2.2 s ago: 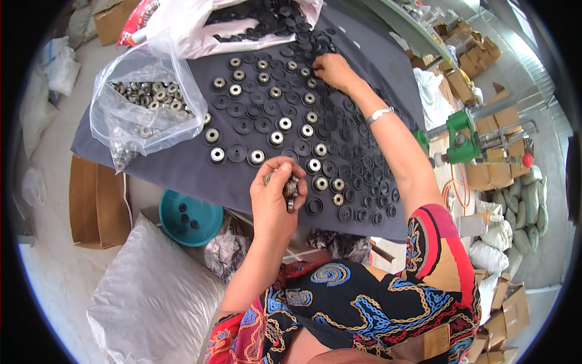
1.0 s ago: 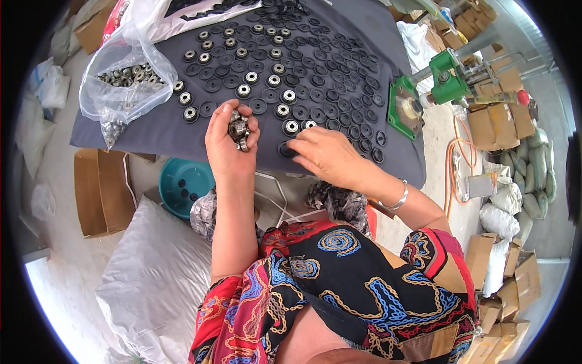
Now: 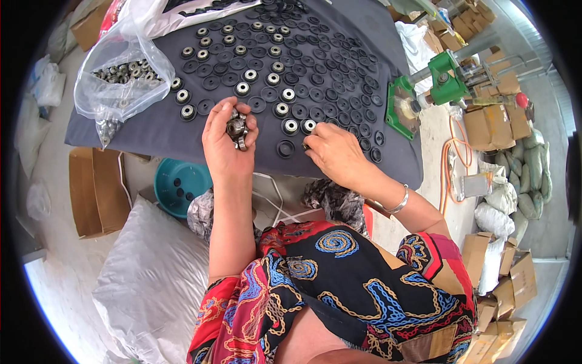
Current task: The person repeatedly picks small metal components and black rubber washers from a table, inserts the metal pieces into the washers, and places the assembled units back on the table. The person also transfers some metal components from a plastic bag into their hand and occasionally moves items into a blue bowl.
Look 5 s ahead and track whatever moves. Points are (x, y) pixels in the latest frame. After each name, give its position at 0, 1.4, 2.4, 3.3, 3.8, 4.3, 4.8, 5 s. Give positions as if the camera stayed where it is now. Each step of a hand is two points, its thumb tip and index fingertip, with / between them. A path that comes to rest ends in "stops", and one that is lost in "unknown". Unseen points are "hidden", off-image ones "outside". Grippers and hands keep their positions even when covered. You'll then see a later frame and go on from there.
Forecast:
first handful of metal bearings: (237, 128) (267, 132) (303, 209) (298, 212) (300, 215) (317, 221) (300, 205) (298, 206)
small metal bearing: (306, 147) (289, 148) stops
small metal bearing: hidden hidden (327, 152) (321, 125) (315, 129) (322, 133) stops
small metal bearing: hidden hidden hidden hidden hidden hidden (335, 132) (328, 116)
left hand: (225, 104)/(232, 101) (246, 100)/(276, 108) (300, 189)/(312, 188) (296, 190)/(303, 183) (301, 189)/(307, 187) (318, 192)/(324, 202) (295, 182)/(310, 183) (297, 186)/(307, 180)
right hand: (312, 150)/(315, 147) (320, 163)/(325, 147) (329, 157)/(325, 149) (323, 129)/(321, 121) (316, 133)/(315, 126) (329, 208)/(320, 198) (337, 137)/(333, 126) (329, 119)/(326, 110)

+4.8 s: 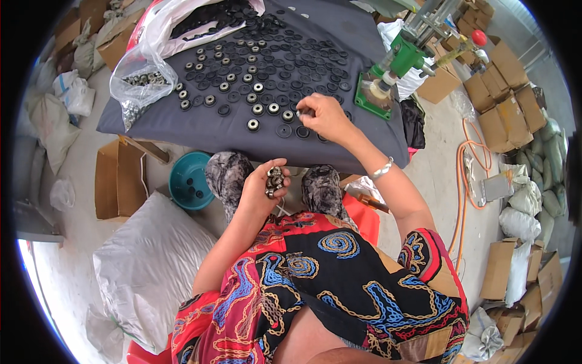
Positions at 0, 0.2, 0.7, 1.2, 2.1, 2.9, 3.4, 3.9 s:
first handful of metal bearings: (274, 181) (272, 182) (273, 181) (287, 188) (272, 185) stops
small metal bearing: hidden hidden hidden hidden (314, 107) (306, 95) (306, 98) hidden
left hand: (269, 160)/(284, 161) (270, 163)/(281, 160) (271, 156)/(283, 160) (280, 157)/(294, 172) (274, 171)/(281, 163) (271, 169)/(278, 161) stops
right hand: (302, 118)/(299, 110) (300, 107)/(298, 100) (297, 109)/(296, 103) (291, 173)/(283, 166) (317, 95)/(316, 95) (308, 98)/(305, 92) (307, 102)/(304, 97) unknown

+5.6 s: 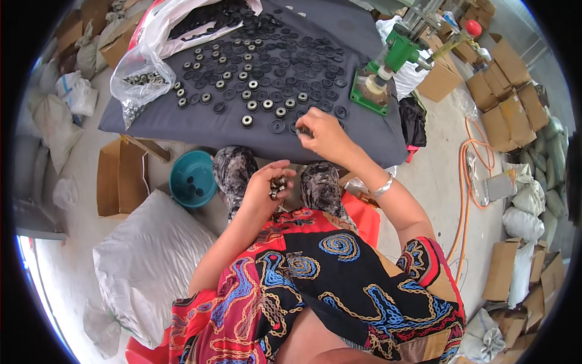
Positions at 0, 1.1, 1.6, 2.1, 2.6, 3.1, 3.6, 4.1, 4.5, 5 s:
first handful of metal bearings: (277, 186) (281, 190) (273, 187) (272, 186) (274, 186) (283, 194) (282, 197) (273, 190) (271, 184) hidden
left hand: (280, 172)/(287, 163) (282, 161)/(295, 158) (274, 168)/(280, 164) (268, 160)/(282, 163) (274, 158)/(283, 150) (292, 164)/(302, 170) (294, 171)/(302, 159) (278, 180)/(280, 165) (269, 162)/(278, 159) (271, 149)/(293, 154)
right hand: (301, 143)/(298, 133) (289, 174)/(280, 170) (306, 119)/(306, 112) (304, 117)/(303, 112) (282, 168)/(279, 161) (293, 173)/(291, 171) (294, 177)/(290, 175) (318, 110)/(315, 103) (318, 111)/(315, 107) (286, 191)/(276, 178)

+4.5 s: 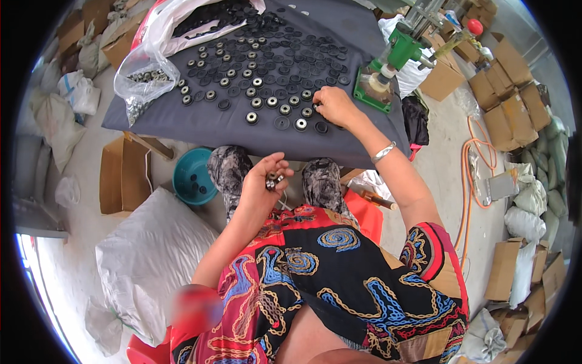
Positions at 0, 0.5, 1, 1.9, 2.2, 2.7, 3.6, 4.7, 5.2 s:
first handful of metal bearings: (273, 181) hidden hidden (279, 182) (274, 179) (285, 174) (279, 177) (285, 167) (284, 167)
left hand: (271, 160)/(279, 156) (273, 147)/(294, 151) (281, 143)/(296, 149) (283, 159)/(291, 164) (272, 155)/(282, 160) (282, 153)/(294, 155) (275, 153)/(287, 155) (273, 144)/(291, 145) (279, 147)/(292, 148)
right hand: (319, 108)/(316, 105) (288, 188)/(278, 175) (289, 171)/(284, 162) (323, 133)/(321, 125) (320, 129)/(319, 124) (291, 179)/(294, 173) (331, 117)/(333, 109) (298, 167)/(296, 160) (297, 178)/(296, 172)

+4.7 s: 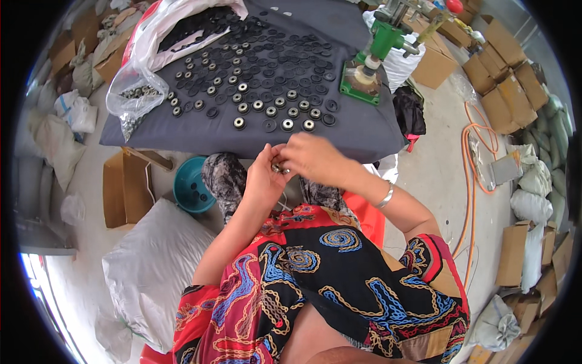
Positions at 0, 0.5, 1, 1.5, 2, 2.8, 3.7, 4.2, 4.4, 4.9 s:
small metal bearing: hidden hidden hidden (338, 103) (333, 113) (328, 121) stops
small metal bearing: hidden hidden hidden (272, 169) (270, 169) (272, 166) (278, 161) (310, 98) (326, 85) (324, 86)
left hand: (265, 145)/(282, 144) (271, 148)/(284, 148) (275, 153)/(289, 152) (269, 150)/(283, 151) (267, 151)/(279, 150) (270, 147)/(283, 148) (264, 143)/(286, 140) (253, 141)/(264, 138) (238, 155)/(235, 149) (241, 156)/(239, 153)
right hand: (290, 166)/(287, 160) (291, 177)/(289, 171) (291, 181)/(290, 173) (336, 108)/(335, 101) (332, 118)/(330, 110) (328, 127)/(328, 119) (282, 170)/(281, 162) (308, 104)/(307, 94) (326, 89)/(325, 83) (324, 89)/(324, 84)

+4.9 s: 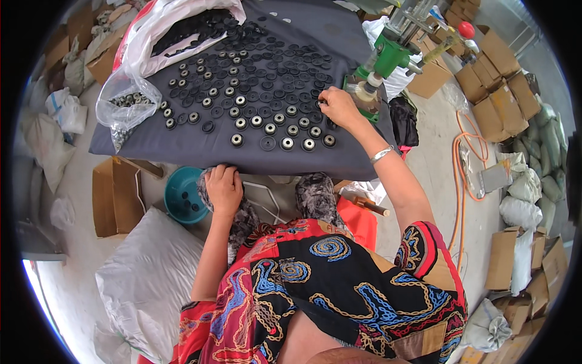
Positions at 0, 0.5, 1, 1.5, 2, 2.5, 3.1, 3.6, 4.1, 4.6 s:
second handful of metal bearings: hidden hidden hidden hidden hidden hidden (128, 104) (246, 103) (263, 132) (244, 120)
small metal bearing: hidden hidden hidden hidden hidden hidden hidden hidden (271, 134) (358, 140)
left hand: (236, 173)/(234, 170) (237, 175)/(235, 172) (144, 100)/(142, 99) (150, 94)/(141, 93) (150, 93)/(144, 96) (148, 95)/(145, 94) (118, 99)/(120, 96) (238, 86)/(246, 87) (259, 115)/(268, 114) (237, 103)/(245, 102)
right hand: (322, 104)/(321, 99) (326, 104)/(325, 98) (360, 134)/(359, 127) (362, 138)/(360, 133) (362, 136)/(359, 131) (361, 136)/(360, 132) (358, 134)/(357, 131) (297, 123)/(296, 109) (275, 142)/(275, 130) (362, 135)/(364, 135)

